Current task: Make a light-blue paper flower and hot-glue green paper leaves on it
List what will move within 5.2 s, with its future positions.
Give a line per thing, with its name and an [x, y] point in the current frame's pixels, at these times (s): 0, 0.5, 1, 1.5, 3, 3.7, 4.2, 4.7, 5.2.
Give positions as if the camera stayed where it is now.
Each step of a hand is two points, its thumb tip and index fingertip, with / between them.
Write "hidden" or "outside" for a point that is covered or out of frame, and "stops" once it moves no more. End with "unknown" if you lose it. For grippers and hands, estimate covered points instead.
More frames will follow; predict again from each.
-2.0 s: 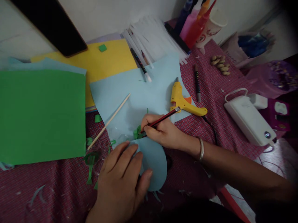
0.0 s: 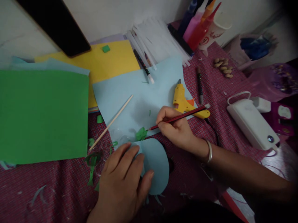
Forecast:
light-blue paper flower with green leaves: [148, 164] [147, 164] [148, 164] [148, 164] outside hidden hidden hidden hidden
red pencil: [178, 118] [170, 122] [169, 122] [169, 124] hidden hidden hidden hidden hidden
left hand: [148, 168]/[145, 157] [147, 168]/[145, 157] [147, 167]/[145, 157] [146, 167]/[145, 157] outside unknown
right hand: [160, 124]/[161, 127] [156, 129]/[157, 132] [156, 130]/[156, 132] [154, 132]/[155, 132] unknown

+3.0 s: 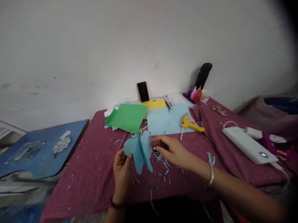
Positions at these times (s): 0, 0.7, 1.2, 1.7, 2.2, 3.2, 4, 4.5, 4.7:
light-blue paper flower with green leaves: [139, 151] [148, 178] [145, 194] [152, 212] [150, 205] [145, 203] [145, 194] [143, 198] [144, 200]
left hand: [132, 153]/[127, 148] [133, 187]/[130, 179] [149, 216]/[144, 204] outside/[141, 219] [132, 211]/[139, 220] [142, 209]/[144, 211] [131, 189]/[129, 193] [137, 208]/[139, 212] [136, 207]/[138, 212]
right hand: [158, 149]/[154, 146] [160, 188]/[160, 195] [159, 197]/[152, 203] [161, 209]/[158, 211] [159, 209]/[158, 209] [149, 204]/[150, 213] [152, 199]/[156, 209] [162, 220]/[159, 218] [162, 201]/[161, 196]

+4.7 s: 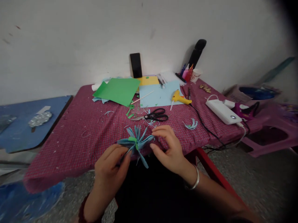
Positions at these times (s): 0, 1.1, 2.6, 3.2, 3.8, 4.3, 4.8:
light-blue paper flower with green leaves: [137, 144] [128, 140] [134, 147] [135, 148] [138, 151] [138, 153] [139, 154]
left hand: [129, 151]/[131, 154] [115, 145]/[116, 146] [130, 151]/[134, 154] [128, 152]/[132, 153] [127, 155]/[131, 154] [129, 157]/[133, 156] [129, 158]/[133, 157]
right hand: [153, 144]/[153, 136] [145, 156]/[142, 145] [141, 149]/[140, 153] [152, 146]/[151, 143] [149, 154]/[148, 154] [154, 154]/[151, 154] [150, 153]/[151, 152]

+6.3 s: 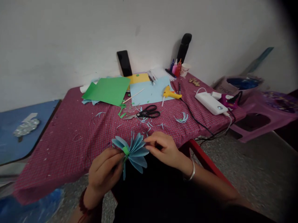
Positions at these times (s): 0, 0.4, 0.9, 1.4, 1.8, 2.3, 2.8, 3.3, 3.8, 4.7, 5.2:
light-blue paper flower with green leaves: [131, 152] [132, 155] [129, 157] [130, 162] [125, 162] [129, 155] [126, 155] [132, 159] [130, 162] [130, 158] [130, 159]
left hand: [122, 158]/[126, 158] [125, 160]/[130, 159] [123, 158]/[127, 158] [125, 160]/[126, 164] [120, 158]/[125, 156] [120, 160]/[125, 158] [118, 158]/[121, 156] [126, 159]/[130, 162] [123, 161]/[128, 162] [118, 162]/[123, 161] [120, 162]/[125, 162]
right hand: [146, 146]/[144, 145] [136, 159]/[135, 160] [131, 157]/[131, 161] [131, 159]/[132, 165] [139, 162]/[134, 157] [144, 152]/[142, 143] [144, 152]/[141, 154] [134, 158]/[134, 164] [135, 164]/[132, 164] [145, 156]/[143, 141] [143, 157]/[137, 142]

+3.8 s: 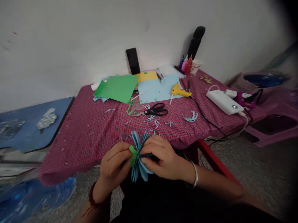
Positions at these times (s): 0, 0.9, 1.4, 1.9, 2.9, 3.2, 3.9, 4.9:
light-blue paper flower with green leaves: [139, 156] [138, 153] [138, 153] [138, 157] [134, 146] [139, 136] [123, 122] [123, 133]
left hand: [132, 155]/[136, 156] [127, 155]/[132, 154] [129, 156]/[133, 155] [126, 153]/[130, 154] [111, 143]/[108, 134] [127, 146]/[131, 142] [132, 138]/[129, 121] [116, 127]/[117, 125]
right hand: [143, 158]/[141, 158] [153, 151]/[152, 137] [151, 153]/[145, 138] [149, 147]/[142, 140] [144, 139]/[146, 143] [146, 131]/[146, 130] [127, 132]/[127, 128] [156, 117]/[158, 123]

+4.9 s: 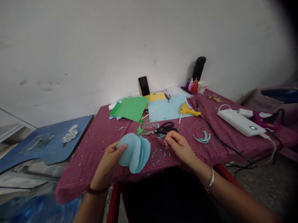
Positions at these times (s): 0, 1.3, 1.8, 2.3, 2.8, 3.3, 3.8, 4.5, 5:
light-blue paper flower with green leaves: [134, 152] [130, 148] [130, 149] [131, 149] [134, 150] [133, 153] [136, 160] [138, 156] [138, 155]
left hand: [128, 145]/[129, 144] [125, 148]/[126, 146] [125, 149]/[126, 147] [125, 150]/[126, 147] [130, 155]/[128, 153] [130, 153]/[132, 154] [132, 160]/[135, 163] [127, 154]/[127, 153] [140, 169]/[134, 157]
right hand: [166, 137]/[168, 144] [138, 154]/[138, 147] [139, 154]/[137, 149] [137, 160]/[137, 151] [140, 150]/[139, 148] [140, 153]/[138, 154] [139, 158]/[137, 161] [141, 148]/[142, 152] [142, 150]/[141, 152]

